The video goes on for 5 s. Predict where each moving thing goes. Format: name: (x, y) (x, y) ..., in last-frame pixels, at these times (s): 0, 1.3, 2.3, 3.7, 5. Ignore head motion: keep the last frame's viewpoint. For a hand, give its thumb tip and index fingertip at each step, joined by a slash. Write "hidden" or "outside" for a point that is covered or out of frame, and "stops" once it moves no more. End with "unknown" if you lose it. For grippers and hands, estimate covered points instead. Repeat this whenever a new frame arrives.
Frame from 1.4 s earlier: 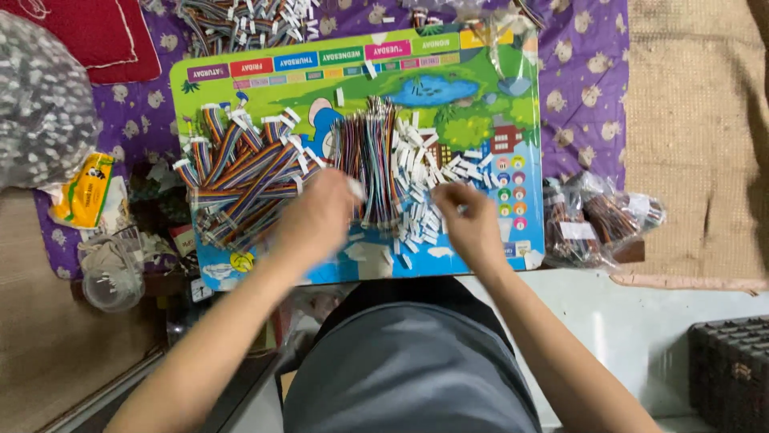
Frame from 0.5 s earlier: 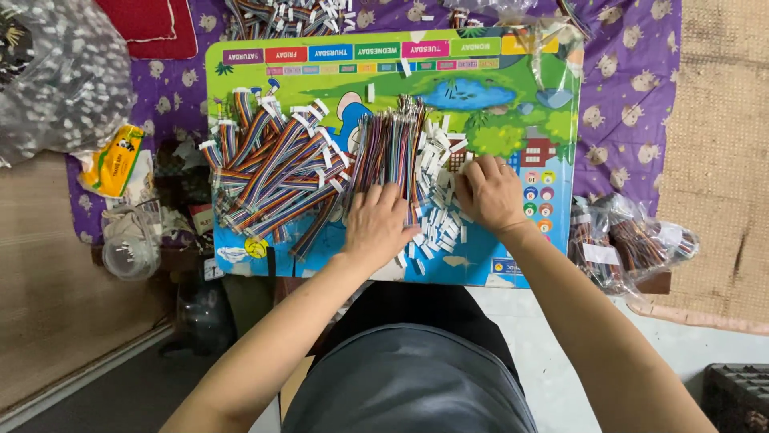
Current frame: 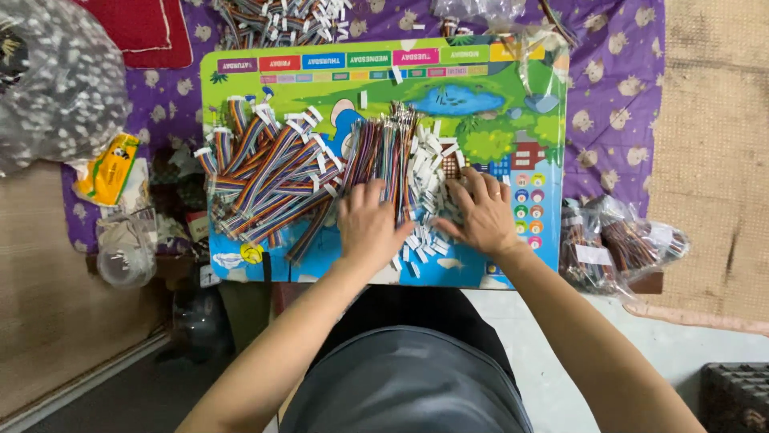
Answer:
rainbow ribbon cable: hidden (354, 120) (401, 145) (390, 285) (368, 252)
handful of white plastic connectors: (463, 202) (482, 195) hidden (479, 245) (460, 246)
left hand: (408, 222)/(391, 222) (305, 114)/(304, 97) (422, 217)/(418, 241) (432, 245)/(427, 272) (419, 232)/(422, 249)
right hand: (434, 217)/(451, 181) (489, 157)/(477, 168) (413, 233)/(412, 247) (435, 226)/(429, 242) (451, 212)/(433, 196)

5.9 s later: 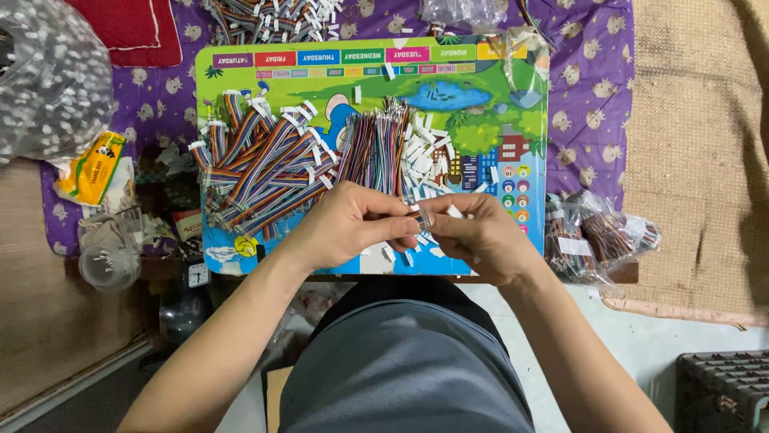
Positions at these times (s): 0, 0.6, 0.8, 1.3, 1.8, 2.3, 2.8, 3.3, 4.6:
rainbow ribbon cable: (379, 229) (348, 253) (349, 252) (352, 246) (352, 247) (351, 252) (376, 240) (385, 218) (384, 215)
handful of white plastic connectors: (459, 221) (476, 234) (477, 233) (477, 229) (476, 227) (472, 230) (469, 222) (468, 216) (463, 217)
left hand: (418, 228)/(420, 233) (412, 247)/(409, 254) (412, 246)/(409, 252) (412, 240)/(411, 248) (407, 241)/(408, 249) (405, 244)/(405, 255) (404, 238)/(407, 247) (410, 224)/(419, 235) (403, 220)/(411, 236)
right hand: (422, 218)/(417, 216) (436, 231)/(429, 216) (437, 230)/(430, 213) (435, 229)/(429, 214) (436, 232)/(431, 214) (432, 234)/(425, 223) (430, 232)/(427, 225) (423, 215)/(424, 208) (420, 219)/(422, 215)

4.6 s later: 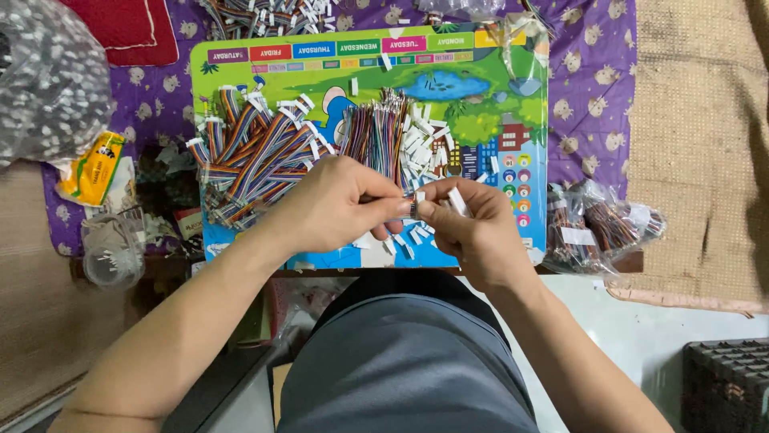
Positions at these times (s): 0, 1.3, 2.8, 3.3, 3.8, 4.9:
rainbow ribbon cable: (379, 204) (374, 195) (368, 199) (255, 183) (270, 198) (270, 198)
white plastic connector: (419, 202) (418, 190) (404, 204) (311, 155) (319, 172) (319, 172)
left hand: (399, 210)/(407, 226) (403, 202)/(387, 214) (402, 199)/(395, 207) (328, 163)/(322, 153) (396, 207)/(399, 201) (403, 157)/(410, 173)
right hand: (416, 209)/(419, 205) (423, 199)/(425, 193) (414, 213)/(415, 208) (442, 184)/(430, 189) (405, 199)/(399, 212) (406, 223)/(419, 246)

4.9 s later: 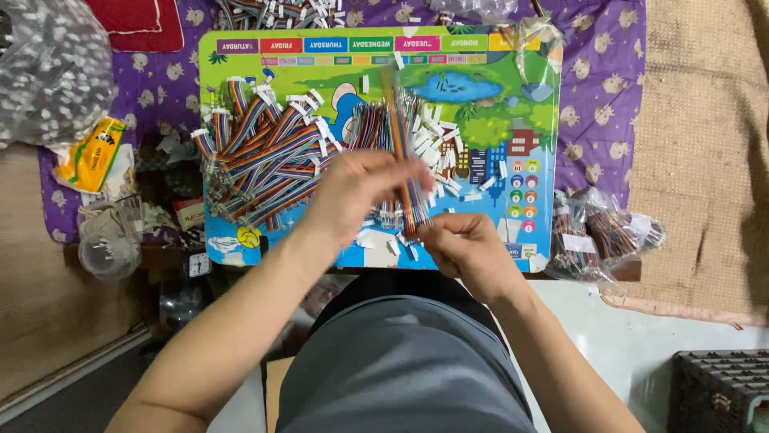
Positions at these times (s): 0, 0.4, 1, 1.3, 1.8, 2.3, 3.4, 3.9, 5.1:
rainbow ribbon cable: (402, 154) (404, 205) (416, 248) (417, 251) (415, 255) (410, 269) (391, 237) (387, 253) (369, 246)
handful of white plastic connectors: hidden hidden (493, 223) (498, 222) (495, 225) hidden (482, 225) (471, 229) (495, 238)
left hand: (421, 161)/(427, 177) (440, 158)/(435, 181) (453, 219)/(442, 239) (457, 224)/(442, 247) (454, 227)/(448, 245) (457, 241)/(454, 251) (442, 199)/(444, 212) (436, 232)/(433, 242) (434, 246)/(435, 250)
right hand: (418, 227)/(430, 251) (451, 209)/(453, 239) (470, 182)/(463, 201) (477, 183)/(465, 207) (470, 178)/(459, 211) (438, 188)/(433, 199) (491, 205)/(437, 169) (456, 192)/(444, 190) (456, 233)/(447, 216)

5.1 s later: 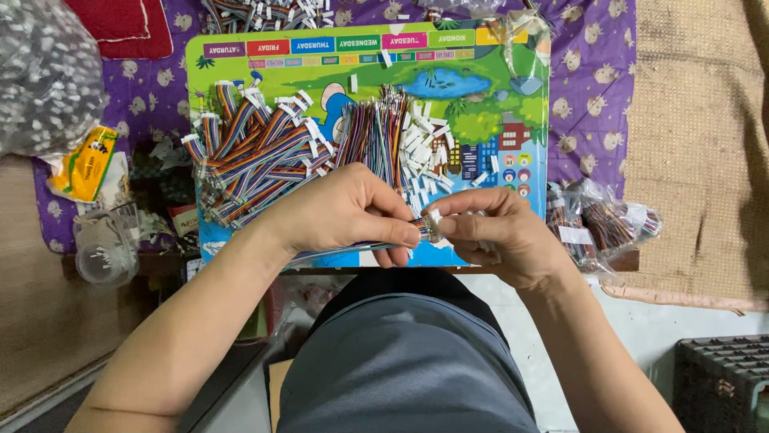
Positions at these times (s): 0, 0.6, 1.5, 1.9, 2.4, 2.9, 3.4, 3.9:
rainbow ribbon cable: (354, 247) (366, 240) (384, 218) (371, 217) (382, 217) (386, 215) (382, 213) (382, 207)
handful of white plastic connectors: (481, 233) (472, 229) (467, 221) (463, 212) (463, 218) (455, 215) (454, 218) (463, 214)
white plastic connector: (434, 223) (428, 223) (424, 212) (425, 203) (421, 209) (423, 211) (420, 214) (429, 206)
left hand: (418, 244)/(420, 248) (405, 240)/(412, 247) (409, 226)/(412, 240) (407, 218)/(416, 231) (404, 200)/(406, 214) (401, 201)/(407, 220) (403, 214)/(403, 234) (410, 212)/(393, 231)
right hand: (442, 230)/(432, 213) (438, 228)/(430, 219) (425, 214)/(426, 210) (427, 210)/(428, 204) (425, 219)/(422, 211) (422, 218)/(423, 211) (417, 215)/(421, 214) (431, 213)/(433, 209)

